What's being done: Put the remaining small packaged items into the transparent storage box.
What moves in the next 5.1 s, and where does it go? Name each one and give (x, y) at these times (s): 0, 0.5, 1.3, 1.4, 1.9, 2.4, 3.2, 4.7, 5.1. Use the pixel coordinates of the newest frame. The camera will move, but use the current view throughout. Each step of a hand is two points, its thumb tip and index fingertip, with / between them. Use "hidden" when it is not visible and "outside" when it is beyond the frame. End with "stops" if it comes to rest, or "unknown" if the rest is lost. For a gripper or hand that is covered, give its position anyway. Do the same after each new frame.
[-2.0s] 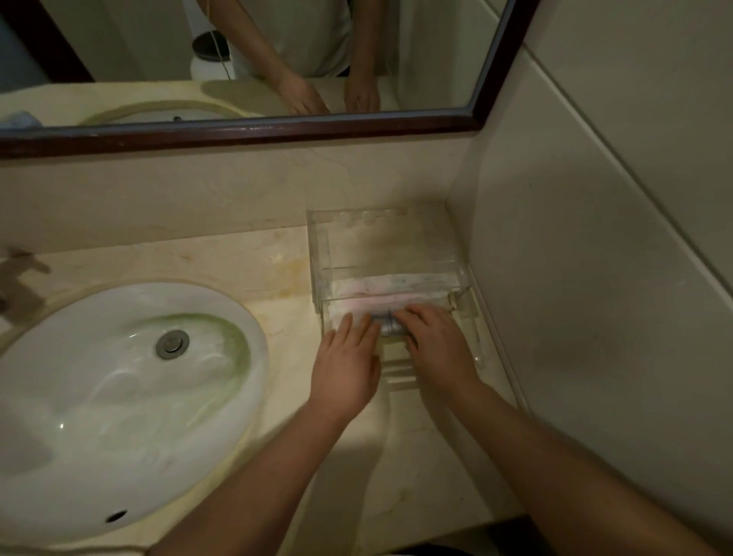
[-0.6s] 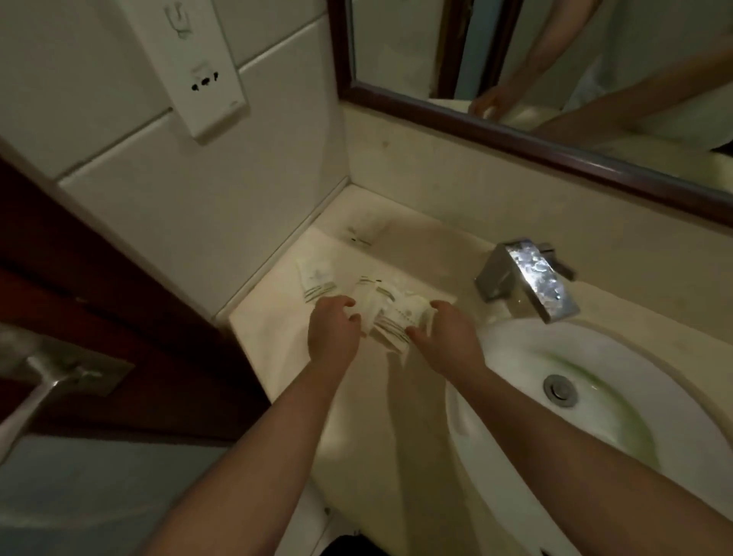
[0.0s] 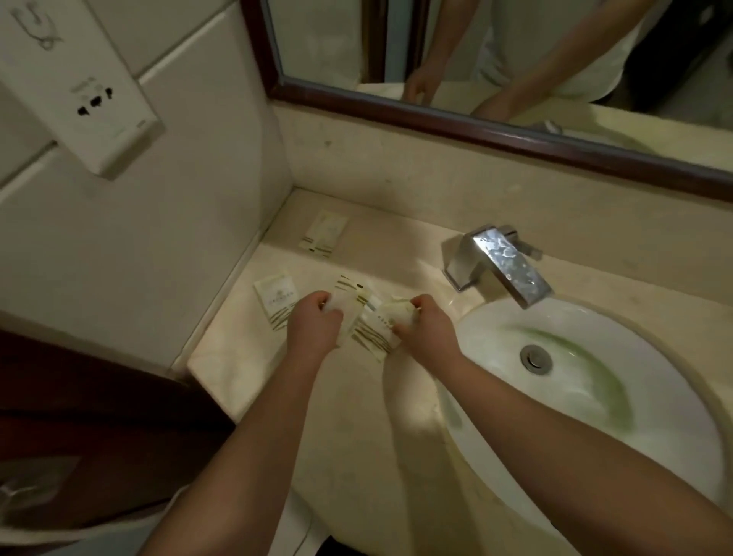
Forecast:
cream striped sachet: (347, 300) (561, 412) outside outside outside outside outside outside outside
cream striped sachet: (383, 326) (627, 431) outside outside outside outside outside outside outside
left hand: (335, 312)/(338, 311) (522, 412)/(577, 421) outside outside outside outside outside outside (350, 384)/(329, 348)
right hand: (393, 326)/(408, 307) (630, 415)/(617, 410) outside outside outside outside outside outside (446, 376)/(442, 343)

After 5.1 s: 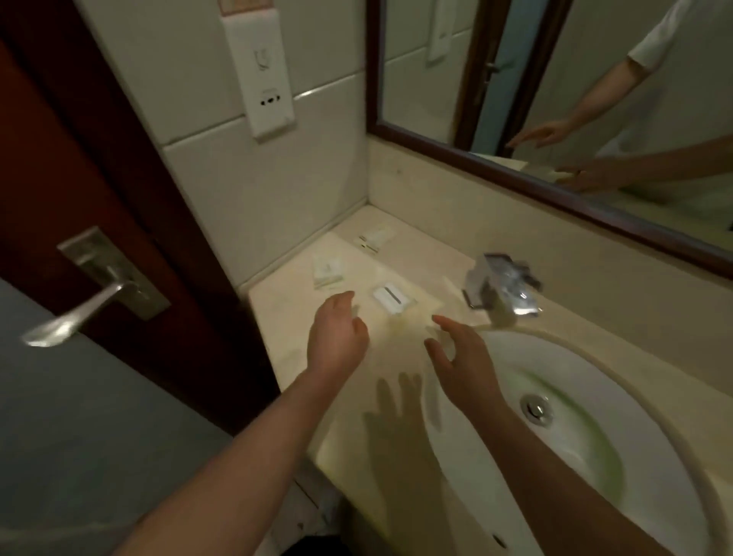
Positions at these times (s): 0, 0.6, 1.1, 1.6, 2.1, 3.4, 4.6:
cream striped sachet: (328, 272) (335, 270) (333, 269) (338, 262) (486, 349) outside outside
cream striped sachet: (374, 238) (374, 238) (368, 251) (378, 254) (532, 379) outside outside
left hand: (354, 321)/(349, 294) (332, 273)/(328, 246) (334, 275)/(322, 258) (329, 253)/(329, 247) (484, 334)/(488, 328) outside outside
right hand: (428, 342)/(434, 320) (371, 251)/(376, 240) (362, 260)/(372, 252) (391, 241)/(389, 235) (551, 376)/(546, 354) outside outside

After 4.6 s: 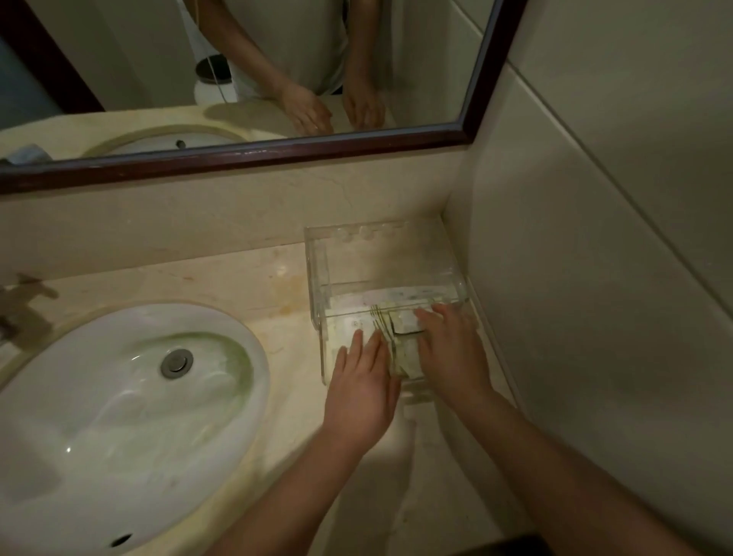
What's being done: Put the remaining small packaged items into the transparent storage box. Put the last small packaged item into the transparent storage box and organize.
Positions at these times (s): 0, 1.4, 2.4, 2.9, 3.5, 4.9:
cream striped sachet: (353, 329) hidden hidden (349, 302) stops
cream striped sachet: (412, 321) hidden hidden (410, 294) stops
small white packet with dark stripe: outside outside outside (173, 398) (389, 348) (367, 327)
transparent storage box drawer: (399, 338) (399, 338) (399, 338) (399, 338) (399, 338) (390, 310)
left hand: (395, 374)/(385, 340) outside outside (188, 388)/(187, 394) (346, 356)/(338, 344) (345, 358)/(322, 339)
right hand: (422, 338)/(418, 312) (6, 445)/(14, 404) outside (228, 378)/(229, 384) (410, 340)/(417, 326) (393, 324)/(465, 304)

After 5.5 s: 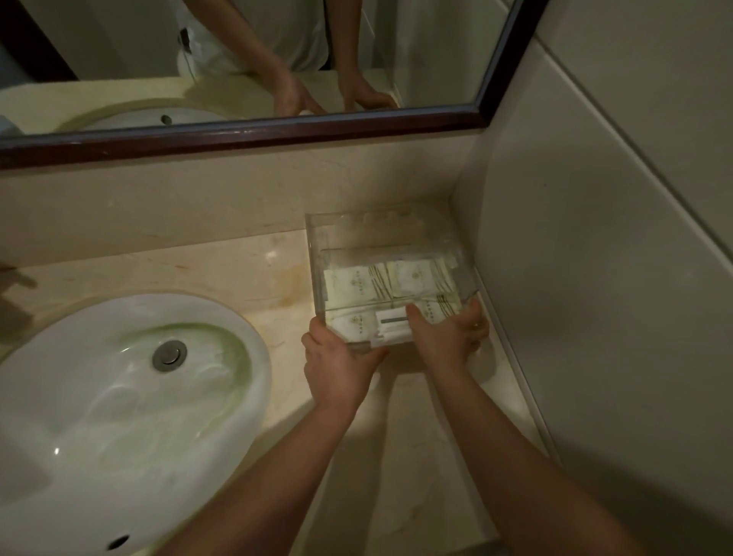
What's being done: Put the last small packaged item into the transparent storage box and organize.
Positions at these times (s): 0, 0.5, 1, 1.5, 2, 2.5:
transparent storage box drawer: (396, 300) (395, 298) (394, 293) (391, 278) stops
left hand: (392, 349)/(323, 319) (384, 338)/(321, 321) (380, 346)/(304, 295) (377, 323)/(317, 286) (381, 309)/(313, 285) (372, 327)/(322, 283)
right hand: (410, 309)/(474, 300) (405, 326)/(470, 298) (410, 340)/(473, 290) (411, 315)/(477, 266) (404, 298)/(469, 264) (434, 320)/(485, 273)

